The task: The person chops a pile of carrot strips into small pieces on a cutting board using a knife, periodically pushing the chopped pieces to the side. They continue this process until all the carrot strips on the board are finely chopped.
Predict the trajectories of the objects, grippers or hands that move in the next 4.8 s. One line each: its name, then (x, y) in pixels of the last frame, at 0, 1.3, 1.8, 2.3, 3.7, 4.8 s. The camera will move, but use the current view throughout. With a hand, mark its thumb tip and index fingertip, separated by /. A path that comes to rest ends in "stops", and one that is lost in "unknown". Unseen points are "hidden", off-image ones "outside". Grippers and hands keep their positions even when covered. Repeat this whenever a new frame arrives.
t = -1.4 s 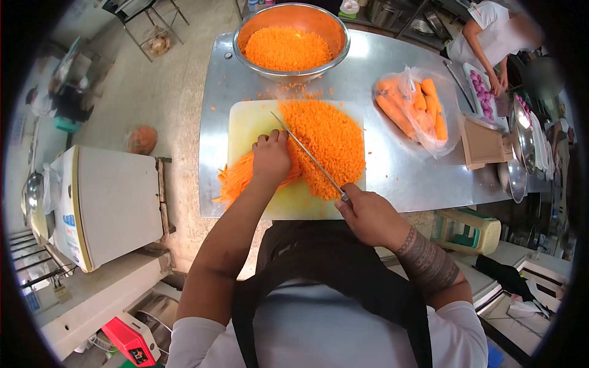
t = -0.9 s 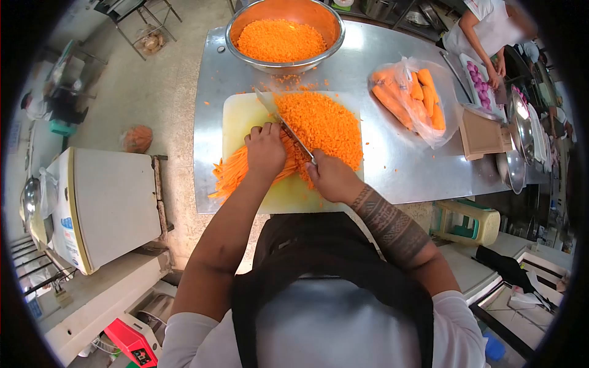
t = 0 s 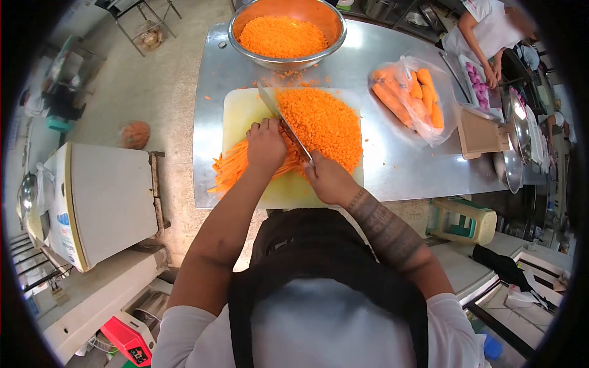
large steel chef's knife: (287, 127) (292, 136) (290, 144) (292, 140) (294, 140) (287, 129)
left hand: (277, 133)/(276, 126) (278, 147)/(281, 135) (278, 146)/(280, 134) (278, 146)/(279, 135) (270, 125)/(266, 126) (273, 140)/(273, 128)
right hand: (304, 164)/(314, 166) (309, 179)/(317, 181) (298, 189)/(307, 190) (297, 183)/(305, 185) (313, 186)/(321, 182) (312, 170)/(320, 167)

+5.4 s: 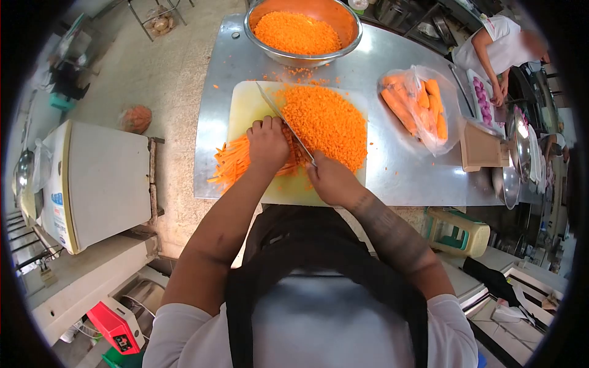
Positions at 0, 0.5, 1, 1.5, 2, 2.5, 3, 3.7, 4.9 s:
large steel chef's knife: (287, 126) (293, 129) (297, 131) (289, 129) (284, 125) (297, 138) (296, 146) (294, 154) (301, 146)
left hand: (278, 134)/(277, 126) (276, 132)/(276, 125) (276, 127)/(275, 121) (272, 134)/(273, 124) (273, 134)/(272, 124) (281, 150)/(282, 138) (281, 149)/(283, 136) (281, 147)/(282, 137) (255, 116)/(255, 114)
right hand: (311, 169)/(319, 168) (315, 173)/(323, 171) (316, 171)/(323, 170) (314, 173)/(320, 172) (303, 164)/(312, 163) (317, 181)/(324, 181) (309, 193)/(318, 194) (301, 200)/(310, 203) (315, 191)/(323, 192)

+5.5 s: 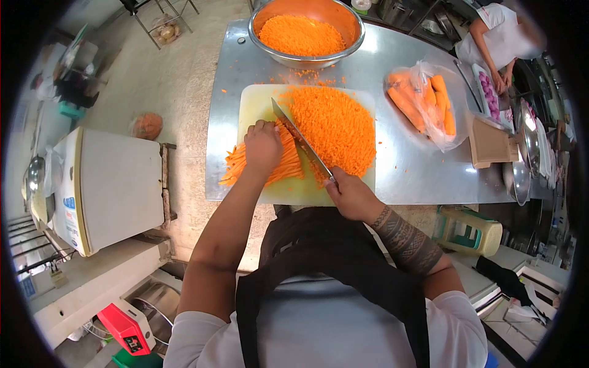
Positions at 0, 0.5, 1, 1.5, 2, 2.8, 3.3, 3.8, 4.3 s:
large steel chef's knife: (302, 140) (291, 128) (291, 133) (286, 127) (285, 129) (308, 135) (305, 133) (309, 136) (309, 139)
bundle of carrot strips: (263, 158) (262, 160) (263, 161) (262, 160) (262, 160) (265, 162) (268, 151) (277, 144) (276, 150)
left hand: (276, 128)/(274, 127) (277, 139)/(277, 127) (276, 138)/(276, 128) (275, 137)/(275, 128) (275, 138)/(274, 129) (308, 167)/(277, 128) (292, 144)/(262, 113) (280, 122)/(270, 118) (266, 113)/(264, 117)
right hand: (327, 182)/(335, 181) (319, 170)/(327, 168) (317, 173)/(327, 173) (309, 169)/(318, 168) (310, 171)/(318, 171) (328, 176)/(335, 173) (324, 176)/(332, 173) stops

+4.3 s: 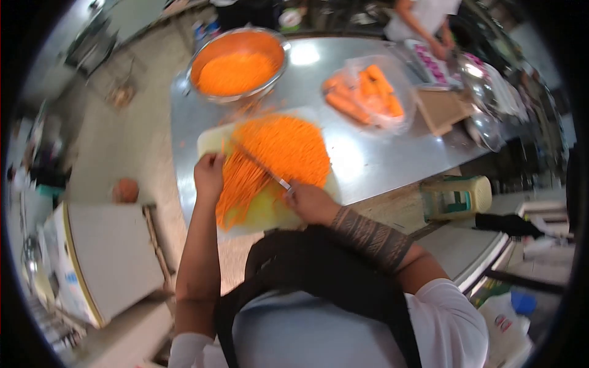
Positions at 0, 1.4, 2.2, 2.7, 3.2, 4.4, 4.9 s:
large steel chef's knife: (263, 167) (251, 162) (252, 166) (252, 166) (259, 160) (256, 162) (256, 165)
bundle of carrot strips: (238, 185) (230, 192) (228, 192) (228, 191) (232, 187) (230, 190) (229, 193)
left hand: (220, 155)/(220, 159) (247, 172)/(246, 162) (247, 171)/(244, 160) (247, 171)/(245, 163) (244, 167)/(231, 153) (250, 176)/(224, 159) (240, 168)/(238, 161)
right hand: (286, 197)/(293, 193) (275, 192)/(284, 190) (274, 201)/(283, 199) (272, 204)/(281, 203) (280, 197)/(287, 194) (277, 196)/(286, 192) (287, 195)/(297, 191)

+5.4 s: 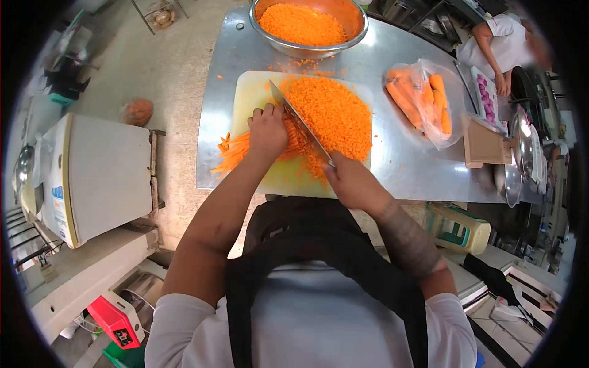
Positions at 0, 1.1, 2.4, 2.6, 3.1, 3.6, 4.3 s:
large steel chef's knife: (302, 124) (291, 113) (298, 132) (299, 133) (294, 130) (306, 133) (302, 134)
left hand: (278, 122)/(278, 111) (277, 119)/(276, 112) (285, 132)/(286, 122) (285, 131)/(286, 122) (285, 134)/(287, 123) (266, 110)/(262, 97) (273, 124)/(274, 114)
right hand: (324, 162)/(332, 162) (312, 152)/(318, 151) (305, 177)/(313, 180) (309, 181)/(318, 185) (296, 179)/(304, 180) (314, 181)/(322, 180) (326, 182)/(336, 179)

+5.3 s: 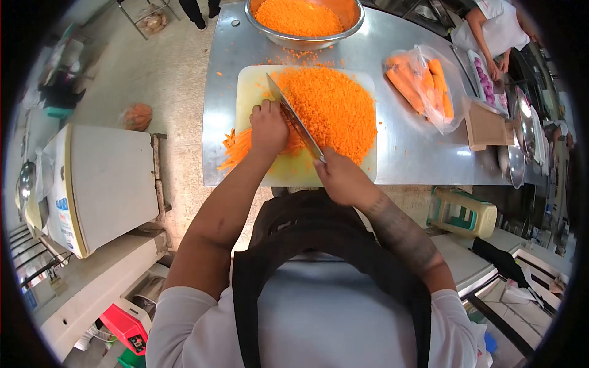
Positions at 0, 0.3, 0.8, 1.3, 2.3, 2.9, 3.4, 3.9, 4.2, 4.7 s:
large steel chef's knife: (295, 118) (298, 124) (290, 121) (289, 125) (302, 117) (303, 121) (289, 125) (288, 127) (285, 125) (286, 132)
left hand: (278, 118)/(277, 107) (277, 117)/(276, 109) (276, 119)/(276, 108) (273, 121)/(275, 110) (289, 163)/(290, 158) (259, 113)/(254, 108) (272, 128)/(273, 116) (273, 127)/(275, 117) stops
right hand: (318, 163)/(327, 162) (317, 169)/(326, 167) (305, 166)/(314, 166) (309, 173)/(318, 171) (321, 160)/(329, 158) (325, 162)/(332, 161) (311, 173)/(319, 170) (310, 176)/(320, 175) (304, 174)/(315, 172) (304, 180)/(314, 182)

